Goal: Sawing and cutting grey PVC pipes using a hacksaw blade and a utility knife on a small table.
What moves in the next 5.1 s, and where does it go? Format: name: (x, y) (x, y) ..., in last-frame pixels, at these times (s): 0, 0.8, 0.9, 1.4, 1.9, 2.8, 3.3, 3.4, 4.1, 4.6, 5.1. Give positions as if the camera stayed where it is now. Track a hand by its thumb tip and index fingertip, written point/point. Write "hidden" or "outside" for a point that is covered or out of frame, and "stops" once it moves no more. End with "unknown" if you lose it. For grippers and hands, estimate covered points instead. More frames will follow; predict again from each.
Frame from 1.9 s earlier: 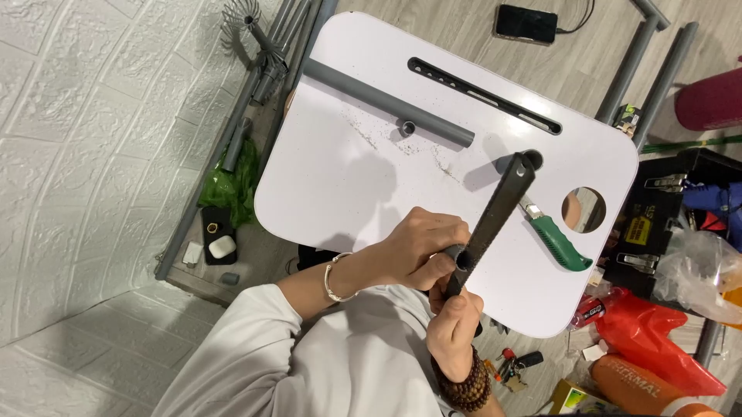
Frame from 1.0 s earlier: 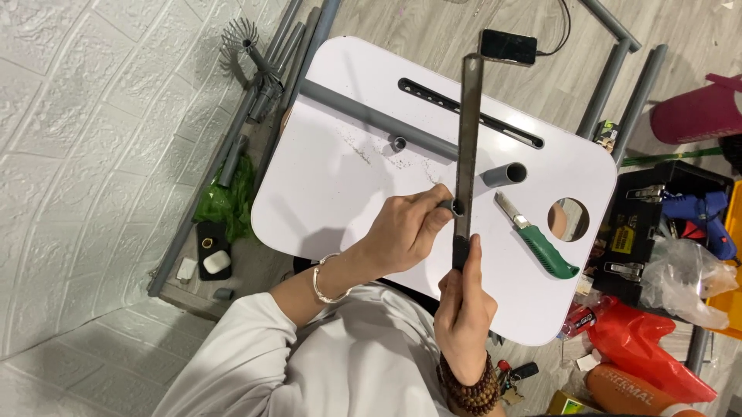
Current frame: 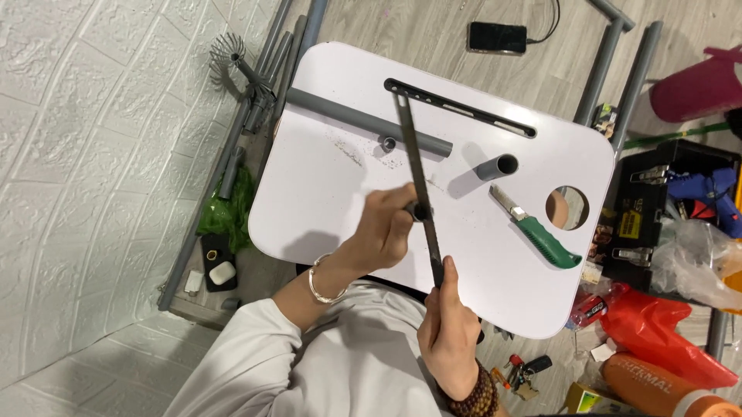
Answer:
hacksaw blade with black handle: (420, 191) (431, 217) (430, 217) (427, 220) (434, 219) (448, 190) (451, 210) (452, 209) (450, 193) (445, 173) (443, 175)
short grey PVC pipe: (414, 211) (412, 241) (411, 242) (407, 245) (411, 242) (420, 235) (419, 247) (419, 247) (420, 237) (421, 225) (419, 216)
left hand: (409, 216)/(425, 218) (400, 225)/(414, 238) (399, 226)/(415, 239) (390, 230)/(411, 241) (402, 228)/(417, 240) (414, 209)/(418, 235) (408, 224)/(415, 249) (407, 224)/(415, 249) (414, 209)/(421, 237) (412, 200)/(429, 226) (411, 189)/(425, 219)
right hand: (437, 294)/(453, 259) (431, 298)/(446, 276) (431, 299)/(445, 277) (431, 302)/(444, 280) (427, 301)/(442, 275) (430, 287)/(449, 259) (430, 292)/(447, 267) (429, 293)/(446, 267) (433, 294)/(451, 263) (431, 283)/(452, 244) (429, 286)/(450, 248)

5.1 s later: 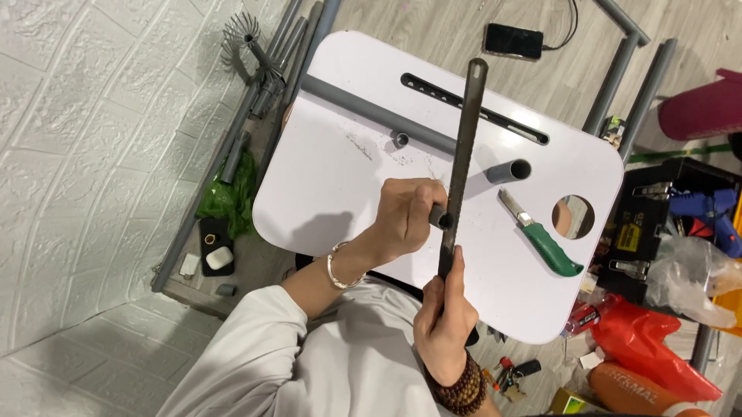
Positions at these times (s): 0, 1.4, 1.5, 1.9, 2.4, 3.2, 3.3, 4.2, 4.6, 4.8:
hacksaw blade with black handle: (459, 176) (447, 145) (450, 144) (449, 125) (452, 120) (453, 119) (456, 120) (448, 120) (459, 99) (458, 106)
short grey PVC pipe: (437, 215) (437, 191) (435, 192) (431, 184) (432, 185) (434, 184) (438, 183) (433, 166) (443, 170) (443, 168)
left hand: (433, 187)/(442, 219) (425, 162)/(445, 205) (427, 165)/(452, 200) (416, 163)/(444, 197) (417, 168)/(449, 194) (421, 170)/(446, 195) (427, 168)/(446, 204) (424, 152)/(448, 178) (431, 157)/(447, 199) (432, 156)/(457, 180)
right hand: (437, 286)/(462, 249) (430, 256)/(456, 218) (432, 254)/(456, 216) (421, 242)/(450, 205) (423, 245)/(450, 204) (429, 247)/(454, 206) (431, 240)/(456, 202) (431, 249)/(453, 206) (445, 229)/(466, 185) (440, 233)/(466, 188)

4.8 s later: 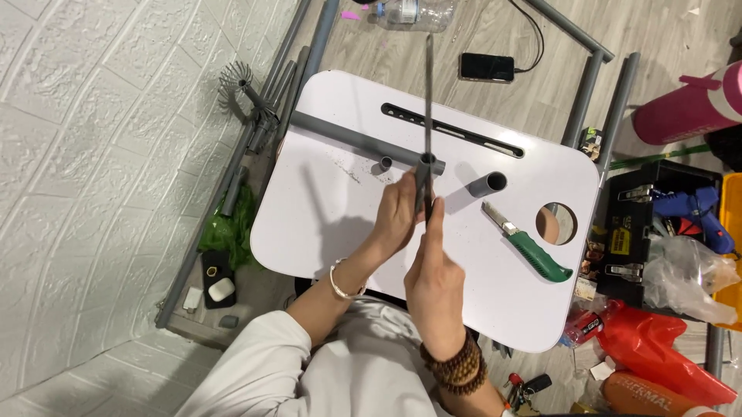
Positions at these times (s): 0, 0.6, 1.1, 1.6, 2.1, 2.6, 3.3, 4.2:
hacksaw blade with black handle: (428, 130) (431, 137) (454, 138) (465, 154) (620, 279) (481, 151) (432, 146) (447, 219)
short grey PVC pipe: (421, 185) (426, 194) (435, 191) (435, 214) (463, 265) (436, 218) (424, 202) (426, 241)
left hand: (409, 175)/(436, 195) (415, 190)/(425, 220) (426, 197)/(441, 200) (433, 226)/(441, 207) (460, 279)/(466, 241) (428, 227)/(443, 214) (410, 204)/(431, 215) (413, 247)/(439, 238)
right hand: (425, 245)/(442, 201) (435, 252)/(449, 203) (449, 258)/(464, 213) (456, 257)/(475, 213) (466, 272)/(513, 241) (445, 267)/(471, 225) (427, 259)/(447, 214) (430, 292)/(452, 271)

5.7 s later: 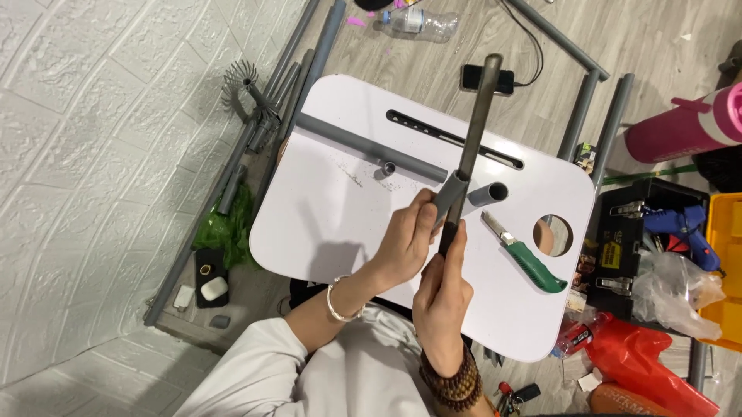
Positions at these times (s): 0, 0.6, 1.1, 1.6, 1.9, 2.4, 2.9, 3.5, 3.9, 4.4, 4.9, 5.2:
hacksaw blade with black handle: (468, 160) (471, 161) (475, 183) (468, 183) (468, 177) (490, 204) (557, 270) (500, 198) (473, 173) (482, 170) (480, 164) (467, 161)
short grey PVC pipe: (443, 202) (445, 223) (441, 249) (443, 227) (444, 219) (455, 227) (492, 272) (463, 215) (450, 210) (456, 215) (454, 209) (451, 207)
left hand: (431, 207)/(443, 218) (431, 233)/(445, 240) (429, 257)/(449, 244) (431, 232)/(447, 236) (429, 226)/(445, 229) (454, 236)/(454, 227) (489, 287)/(488, 247) (455, 223)/(464, 214) (438, 213)/(446, 219) (440, 220)/(445, 231) (440, 209)/(441, 225) (441, 214)/(448, 225)
right hand: (437, 265)/(464, 224) (449, 270)/(473, 233) (447, 291)/(472, 260) (441, 289)/(465, 260) (439, 287)/(460, 250) (447, 297)/(456, 263) (471, 289)/(482, 259) (454, 284)/(476, 249) (444, 275)/(466, 233) (448, 271)/(471, 235) (452, 259)/(468, 220) (448, 258)/(462, 221)

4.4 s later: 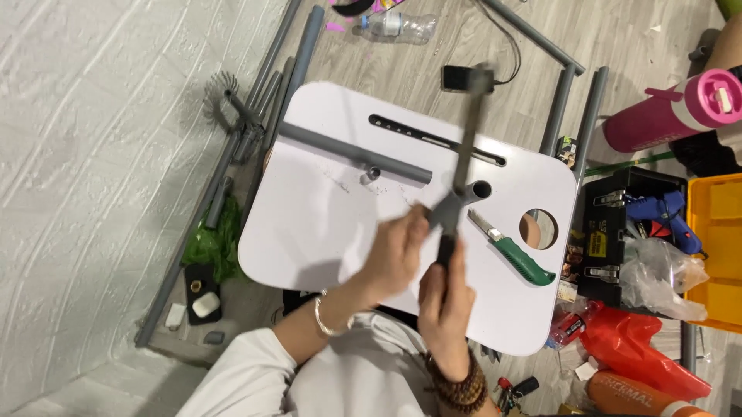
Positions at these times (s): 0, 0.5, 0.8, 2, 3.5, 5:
hacksaw blade with black handle: (461, 169) (459, 163) (447, 161) (462, 152) (466, 177) (586, 302)
short grey PVC pipe: (438, 215) (437, 209) (433, 208) (443, 203) (434, 234) (472, 277)
left hand: (422, 222)/(429, 231) (422, 211)/(425, 226) (424, 215)/(433, 225) (430, 208)/(435, 217) (420, 230)/(448, 233) (466, 293)/(474, 259)
right hand: (435, 271)/(455, 234) (439, 259)/(452, 219) (435, 259)/(447, 220) (443, 255)/(455, 216) (437, 293)/(460, 251) (447, 275)/(431, 263)

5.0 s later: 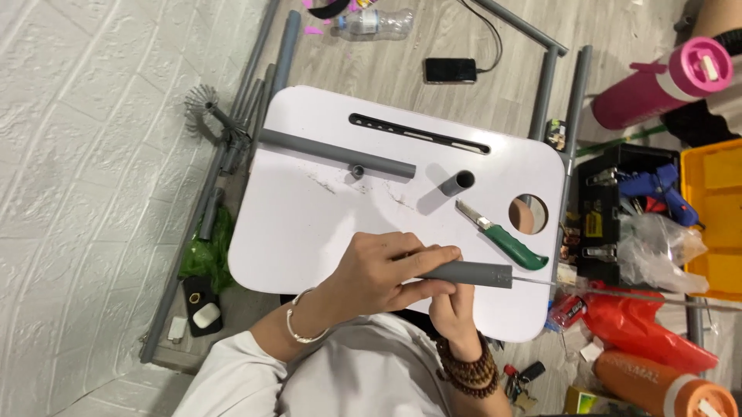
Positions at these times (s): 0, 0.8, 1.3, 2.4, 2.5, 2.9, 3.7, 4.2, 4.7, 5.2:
hacksaw blade with black handle: (580, 288) (515, 240) (402, 146) (415, 151) (400, 165) (426, 158) (422, 152) (422, 158) stops
short grey PVC pipe: (458, 272) (444, 255) (398, 195) (406, 191) (385, 174) (414, 204) (411, 202) (409, 200) stops
left hand: (453, 288)/(459, 253) (433, 267)/(444, 240) (386, 197)/(405, 210) (394, 201)/(400, 212) (373, 185)/(388, 193) (403, 216)/(402, 221) (403, 211)/(402, 219) (400, 208)/(400, 218) (402, 211)/(401, 222) (393, 198)/(395, 203)
right hand: (439, 271)/(422, 259) (428, 270)/(420, 269) (414, 257)/(422, 216) (433, 260)/(441, 218) (427, 271)/(433, 229) (437, 266)/(449, 222) (433, 259)/(446, 217) (433, 263)/(443, 220) stops

